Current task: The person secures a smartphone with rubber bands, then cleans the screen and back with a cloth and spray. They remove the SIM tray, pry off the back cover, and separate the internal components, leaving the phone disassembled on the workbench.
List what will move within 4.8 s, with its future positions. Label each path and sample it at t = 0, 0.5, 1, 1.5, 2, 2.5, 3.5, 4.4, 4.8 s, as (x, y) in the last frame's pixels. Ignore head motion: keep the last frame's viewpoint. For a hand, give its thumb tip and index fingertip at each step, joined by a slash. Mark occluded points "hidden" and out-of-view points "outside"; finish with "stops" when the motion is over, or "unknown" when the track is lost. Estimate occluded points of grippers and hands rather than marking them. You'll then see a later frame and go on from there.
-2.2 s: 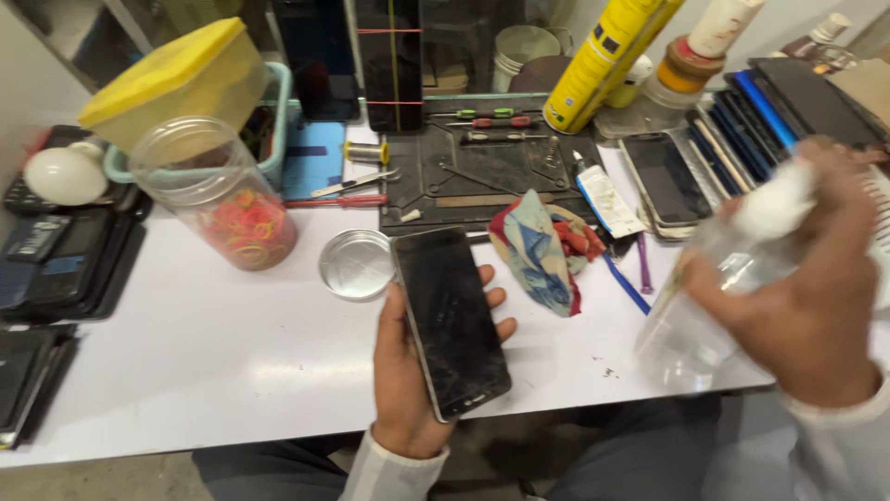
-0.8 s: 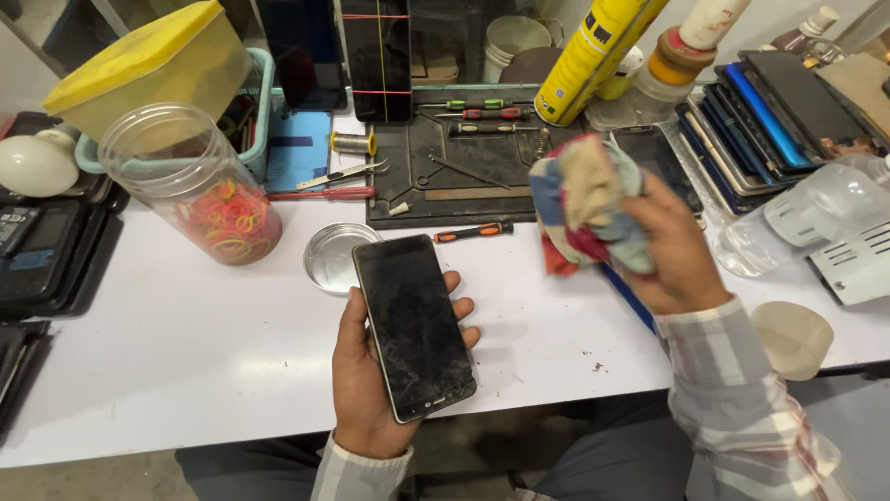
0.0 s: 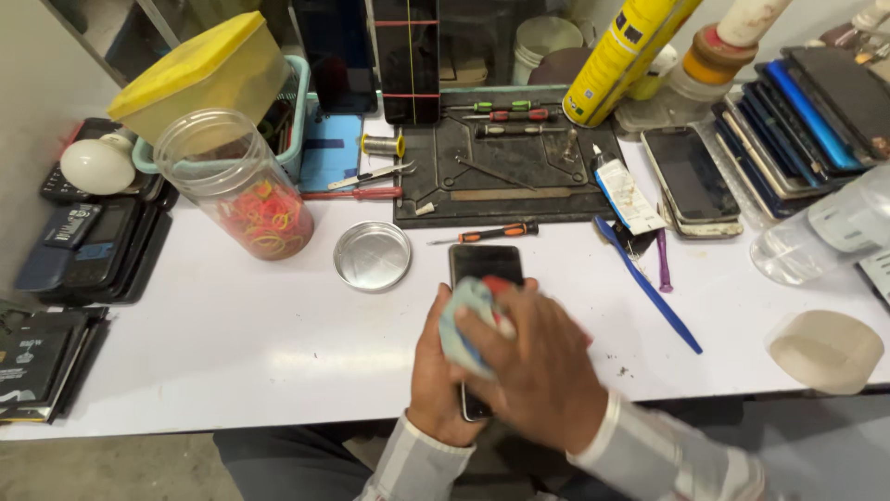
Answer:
black smartphone: (485, 327) (485, 331) (468, 338) (455, 341) (517, 298) (511, 296) (553, 254) (506, 332) (486, 324)
multicolored cloth: (481, 323) (473, 375) (592, 244) (598, 270) (574, 264) (517, 256) (553, 344) (484, 269) (497, 302)
left hand: (440, 287)/(509, 282) (444, 302)/(522, 300) (411, 289)/(485, 265) (395, 293)/(471, 269) (459, 246)/(529, 237) (471, 231)/(518, 238) (508, 217)/(561, 224) (456, 277)/(506, 265) (441, 270)/(506, 258)
right hand: (458, 374)/(465, 316) (451, 442)/(445, 379) (635, 196)/(594, 174) (644, 224)/(601, 202) (592, 246)/(587, 214) (515, 252)/(536, 212) (549, 333)/(566, 286) (466, 280)/(489, 225) (484, 327)/(507, 273)

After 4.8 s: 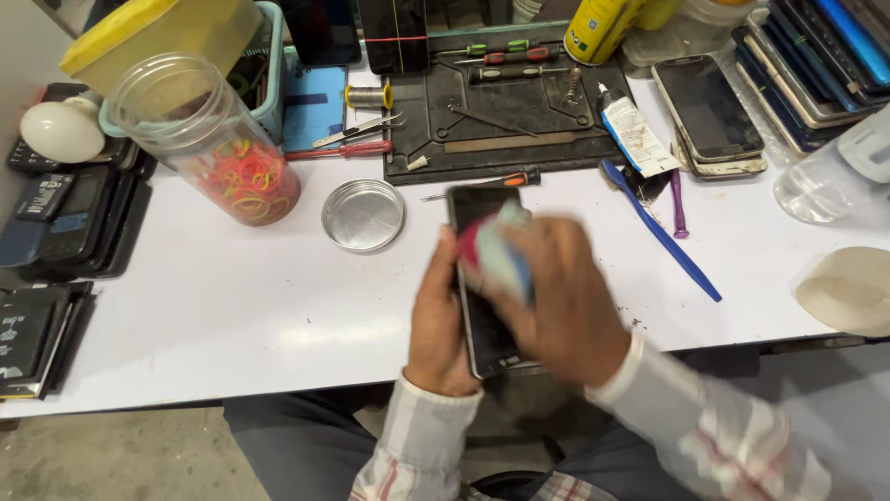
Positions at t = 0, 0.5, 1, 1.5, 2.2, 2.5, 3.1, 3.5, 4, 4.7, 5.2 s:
black smartphone: (489, 283) (493, 293) (489, 310) (476, 328) (442, 274) (474, 289) (442, 270) (451, 272) (431, 266) (391, 281) (442, 280)
multicolored cloth: (496, 253) (467, 202) (467, 213) (458, 257) (464, 274) (473, 241) (500, 344) (450, 351) (547, 320) (624, 308) (529, 328)
left hand: (439, 229)/(508, 213) (439, 241)/(481, 220) (450, 245)/(495, 232) (469, 267)/(497, 242) (388, 217)/(432, 178) (421, 224)/(461, 190) (394, 206)/(457, 177) (399, 206)/(472, 196) (372, 208)/(435, 192) (323, 222)/(364, 185) (381, 229)/(448, 203)
right hand: (487, 286)/(508, 225) (458, 245)/(479, 180) (462, 274)/(464, 209) (454, 304)/(455, 239) (453, 325)/(462, 250) (459, 280)/(470, 221) (483, 386)/(478, 333) (454, 378)/(437, 337) (536, 365)/(540, 295) (672, 260)/(608, 243) (534, 360)/(530, 296)

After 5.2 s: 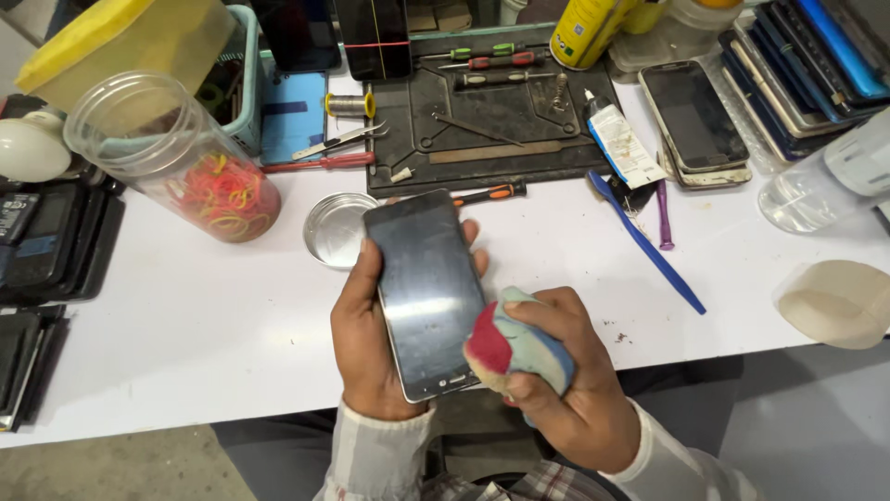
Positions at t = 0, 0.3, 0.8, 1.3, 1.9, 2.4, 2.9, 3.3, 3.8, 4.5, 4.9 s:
black smartphone: (428, 295) (492, 335) (480, 352) (473, 325) (489, 347) (524, 372) (530, 399) (494, 354) (474, 335) (497, 344) (459, 306)
multicolored cloth: (516, 345) (534, 231) (513, 296) (501, 405) (549, 284) (516, 280) (528, 299) (610, 363) (627, 299) (500, 253) (488, 393)
left hand: (365, 245)/(434, 216) (437, 273)/(478, 262) (450, 282)/(482, 283) (445, 274)/(477, 283) (545, 371)/(487, 273) (543, 415)/(493, 300) (542, 443)/(503, 315) (538, 377)/(463, 304) (465, 300)/(524, 276) (463, 271)/(511, 254) (435, 283)/(511, 242)
right hand: (521, 378)/(517, 312) (528, 255)/(542, 206) (499, 339)/(500, 267) (487, 453)/(478, 383) (535, 285)/(532, 245) (496, 293)/(497, 260) (516, 311)/(516, 275) (605, 334)/(584, 304) (662, 272)/(641, 239) (482, 283)/(509, 220) (503, 428)/(481, 382)

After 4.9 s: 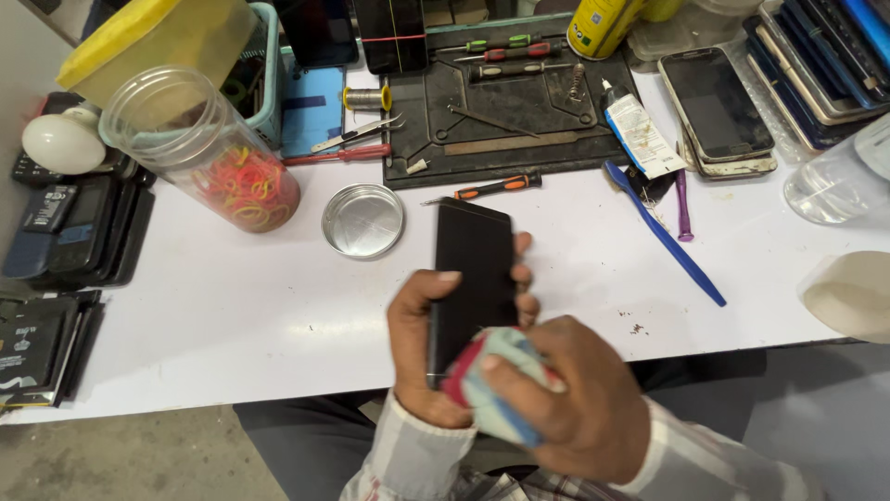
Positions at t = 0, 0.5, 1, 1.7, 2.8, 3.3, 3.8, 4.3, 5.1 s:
black smartphone: (473, 295) (468, 283) (487, 290) (506, 322) (511, 369) (484, 303) (449, 290) (476, 297) (480, 309)
multicolored cloth: (501, 383) (469, 387) (474, 387) (533, 216) (548, 261) (486, 416) (507, 403) (567, 372) (554, 319)
left hand: (449, 272)/(525, 233) (440, 265)/(518, 223) (421, 272)/(519, 245) (524, 340)/(521, 311) (505, 302)/(510, 252) (468, 254)/(471, 226) (412, 244)/(501, 265) (426, 266)/(514, 243) (480, 306)/(485, 271)
right hand: (515, 417)/(494, 370) (471, 425)/(485, 389) (465, 434)/(457, 373) (526, 260)/(557, 184) (512, 327)/(544, 243) (474, 456)/(478, 399) (474, 421)/(499, 391) (560, 407)/(571, 334) (545, 337)/(566, 280)

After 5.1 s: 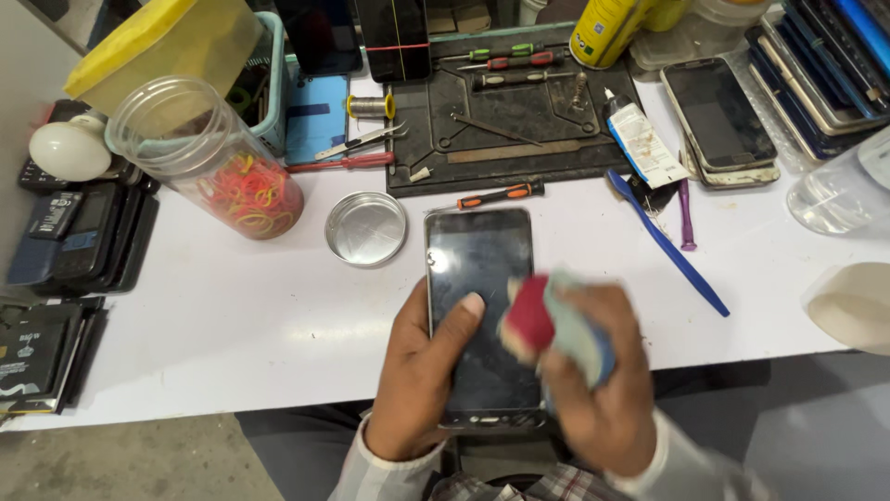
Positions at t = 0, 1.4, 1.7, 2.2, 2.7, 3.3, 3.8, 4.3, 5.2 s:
black smartphone: (483, 317) (420, 340) (503, 357) (497, 347) (467, 323) (461, 345) (453, 349) (451, 338) (514, 281)
multicolored cloth: (556, 328) (618, 325) (574, 282) (484, 374) (465, 429) (518, 197) outside (487, 38) (505, 31)
left hand: (483, 314)/(487, 279) (429, 337)/(424, 306) (493, 321)/(495, 294) (458, 302)/(533, 297) (408, 271)/(494, 249) (405, 290)/(474, 271) (398, 293)/(469, 273) (394, 285)/(456, 270) (528, 274)/(461, 208)
right hand: (548, 347)/(568, 289) (649, 259)/(606, 247) (603, 264)/(581, 232) (464, 413)/(489, 345) (442, 464)/(464, 392) (519, 163)/(512, 147) (514, 26)/outside (506, 51)/(491, 12) (553, 333)/(527, 280)

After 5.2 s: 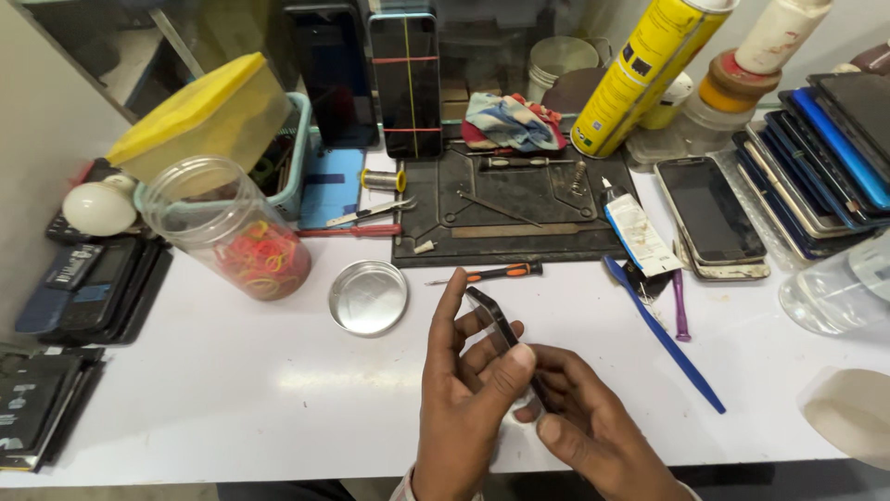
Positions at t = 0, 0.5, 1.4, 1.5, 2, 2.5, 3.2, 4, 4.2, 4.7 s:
black smartphone: (509, 356) (558, 394) (519, 267) (527, 279) (510, 281) (494, 285) (480, 231) (406, 211) (437, 220) (463, 237)
small metal SIM ejector pin: hidden (647, 297) (647, 297) (647, 297) (647, 297) (647, 297) (647, 297) (625, 298) (619, 299) (606, 299)
left hand: (523, 354)/(461, 280) (533, 348)/(514, 295) (480, 218)/(478, 163) (488, 228)/(481, 177) (463, 229)/(471, 198) (437, 230)/(452, 198) (449, 215)/(464, 202) (396, 193)/(422, 190) (432, 204)/(446, 200) (468, 219)/(467, 190)
right hand: (545, 416)/(523, 353) (609, 422)/(538, 378) (539, 240)/(521, 285) (542, 255)/(522, 302) (574, 295)/(524, 272) (554, 308)/(483, 292) (555, 263)/(506, 261) (631, 276)/(633, 264) (664, 304)/(672, 294) (614, 277)/(618, 264)

